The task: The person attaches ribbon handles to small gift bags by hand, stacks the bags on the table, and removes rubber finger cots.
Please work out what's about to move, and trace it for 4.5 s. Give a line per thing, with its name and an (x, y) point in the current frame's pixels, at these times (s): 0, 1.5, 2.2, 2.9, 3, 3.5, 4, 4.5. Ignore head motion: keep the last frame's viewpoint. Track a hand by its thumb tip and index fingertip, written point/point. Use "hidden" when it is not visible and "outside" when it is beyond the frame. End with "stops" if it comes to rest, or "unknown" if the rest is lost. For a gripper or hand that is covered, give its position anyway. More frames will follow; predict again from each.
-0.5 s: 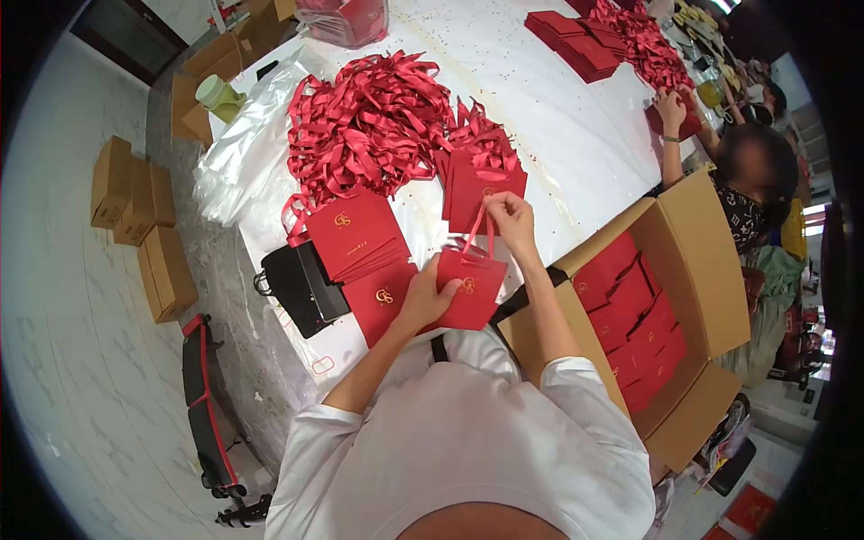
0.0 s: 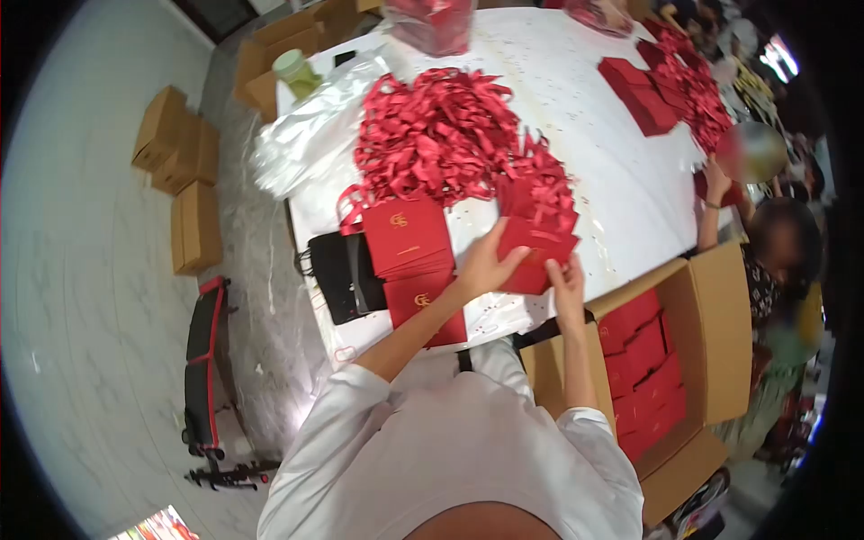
red gift bag with ribbon handles: (535, 255) (536, 237) stops
crumpled beige tissue: hidden (343, 295) (445, 366) hidden hidden hidden hidden hidden
left hand: (524, 248)/(507, 216) (337, 306)/(335, 310) (419, 376)/(414, 374) outside outside outside outside outside
right hand: (549, 260)/(555, 246) (444, 328)/(445, 305) (471, 355)/(467, 349) outside outside outside outside outside

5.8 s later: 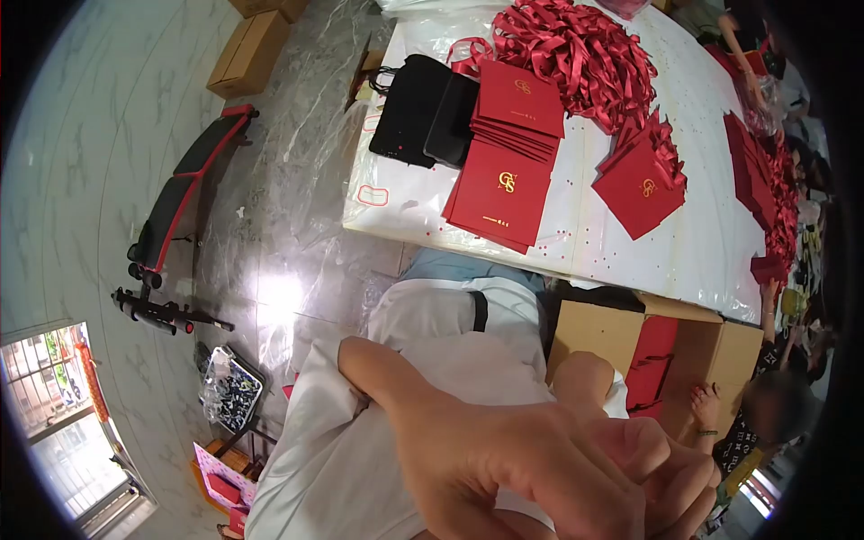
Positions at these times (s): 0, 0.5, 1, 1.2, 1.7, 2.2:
left hand: outside outside outside outside (314, 432)/(363, 445) (464, 261)/(455, 229)
right hand: outside outside outside outside (560, 468)/(601, 441) (460, 271)/(479, 215)

